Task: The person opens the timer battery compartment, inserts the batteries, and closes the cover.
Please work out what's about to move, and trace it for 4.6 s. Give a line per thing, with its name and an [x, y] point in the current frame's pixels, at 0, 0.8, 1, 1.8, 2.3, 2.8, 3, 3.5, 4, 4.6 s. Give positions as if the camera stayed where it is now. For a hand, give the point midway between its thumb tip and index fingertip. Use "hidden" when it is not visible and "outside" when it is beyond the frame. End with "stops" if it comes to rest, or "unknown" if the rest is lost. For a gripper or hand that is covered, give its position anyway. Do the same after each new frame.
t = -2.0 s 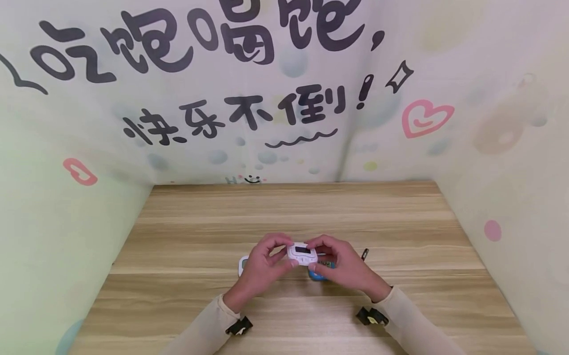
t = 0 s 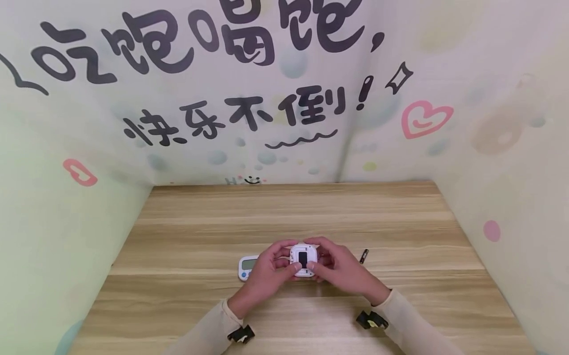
white battery cover: [312, 260] [314, 261] [315, 261] [346, 247] [371, 244] [377, 248] [378, 258] [376, 270] stops
right hand: [303, 254] [304, 262] [304, 263] [334, 251] [355, 243] [367, 247] [369, 253] [370, 263] [364, 252] [358, 256]

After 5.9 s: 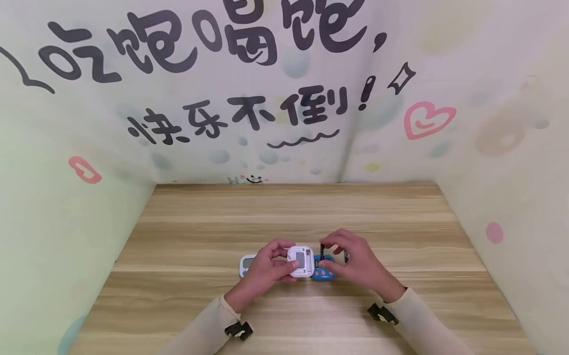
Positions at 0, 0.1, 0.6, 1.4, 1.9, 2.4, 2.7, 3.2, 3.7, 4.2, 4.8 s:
white timer with blue buttons: [300, 261] [300, 261] [300, 260] [302, 262] [304, 267] [302, 265] [297, 263] [293, 260] [291, 260] stops
small black battery: [322, 252] [319, 254] [309, 259] [311, 261] [313, 268] [310, 264] [305, 262] [301, 260] [299, 259] stops
left hand: [296, 254] [296, 254] [297, 253] [299, 255] [301, 261] [298, 258] [293, 257] [289, 255] stops
right hand: [318, 254] [314, 257] [307, 269] [307, 261] [306, 261] [308, 259] [321, 255] [353, 248] [361, 264] [369, 271] [368, 264]

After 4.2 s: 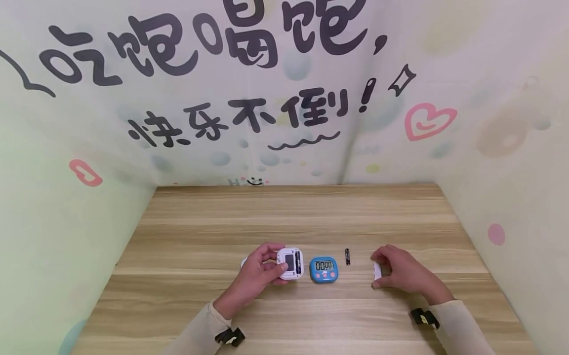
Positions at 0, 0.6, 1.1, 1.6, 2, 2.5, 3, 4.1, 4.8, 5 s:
white timer with blue buttons: [290, 263] [290, 264] [293, 264] [298, 262] [300, 264] [303, 266] [304, 266] [304, 266] [302, 262] [303, 257]
white battery cover: [377, 271] [376, 265] [366, 256] [339, 259] [318, 263] [314, 266] [314, 267] [313, 268] [313, 262] [312, 256]
small black battery: [298, 262] [298, 264] [301, 264] [306, 262] [309, 263] hidden hidden hidden hidden hidden
left hand: [286, 258] [286, 259] [288, 258] [293, 257] [296, 257] [299, 259] [300, 260] [299, 259] [298, 256] [297, 254]
right hand: [370, 273] [370, 266] [361, 253] [335, 254] [316, 255] [311, 259] [310, 260] [309, 264] [309, 262] [309, 259]

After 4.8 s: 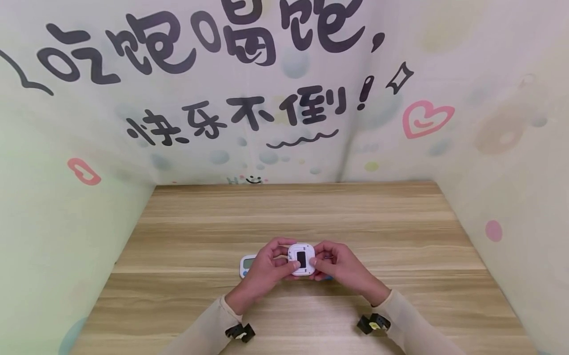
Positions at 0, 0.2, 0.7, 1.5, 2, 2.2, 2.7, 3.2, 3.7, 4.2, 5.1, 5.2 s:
white timer with blue buttons: [301, 259] [302, 255] [301, 249] [297, 250] [292, 260] [290, 261] [290, 267] stops
left hand: [297, 253] [295, 251] [295, 247] [289, 250] [288, 259] [287, 261] [288, 269] [289, 270] [273, 263] [250, 265] stops
right hand: [308, 260] [308, 256] [306, 252] [302, 250] [294, 260] [292, 261] [293, 266] [293, 266] [282, 259] [262, 261] stops

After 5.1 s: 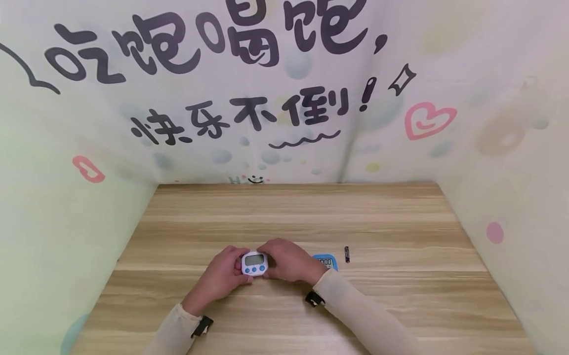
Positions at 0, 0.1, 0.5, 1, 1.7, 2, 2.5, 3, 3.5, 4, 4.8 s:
white timer with blue buttons: [254, 263] [256, 262] [268, 259] [290, 256] [296, 251] [296, 249] [296, 248] [299, 250] [298, 249] [301, 252] [301, 255]
left hand: [251, 265] [252, 264] [265, 259] [286, 257] [288, 247] [289, 250] [290, 253] [291, 251] [288, 248] [289, 247] [296, 252]
right hand: [260, 263] [261, 262] [274, 258] [296, 255] [302, 250] [303, 253] [303, 255] [302, 251] stops

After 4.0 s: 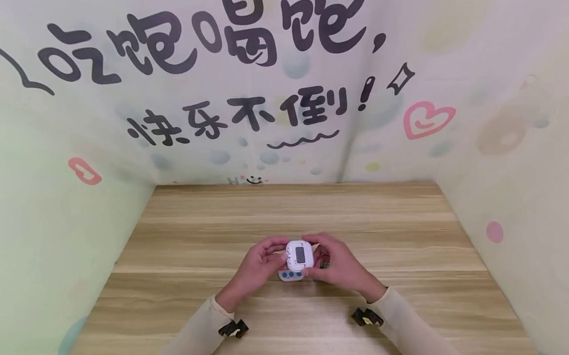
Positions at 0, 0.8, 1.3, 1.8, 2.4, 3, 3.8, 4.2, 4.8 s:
white timer with blue buttons: [300, 255] [300, 258] [301, 259] [297, 256] [292, 256] [290, 258] stops
white battery cover: hidden [309, 258] [311, 258] [312, 254] [326, 252] [352, 254] [360, 263] [361, 270] [361, 270]
left hand: [288, 248] [295, 253] [298, 256] [295, 254] [290, 255] [288, 255] stops
right hand: [301, 254] [302, 251] [302, 258] [302, 254] [320, 249] [348, 251] [355, 258] [349, 251] [341, 255]

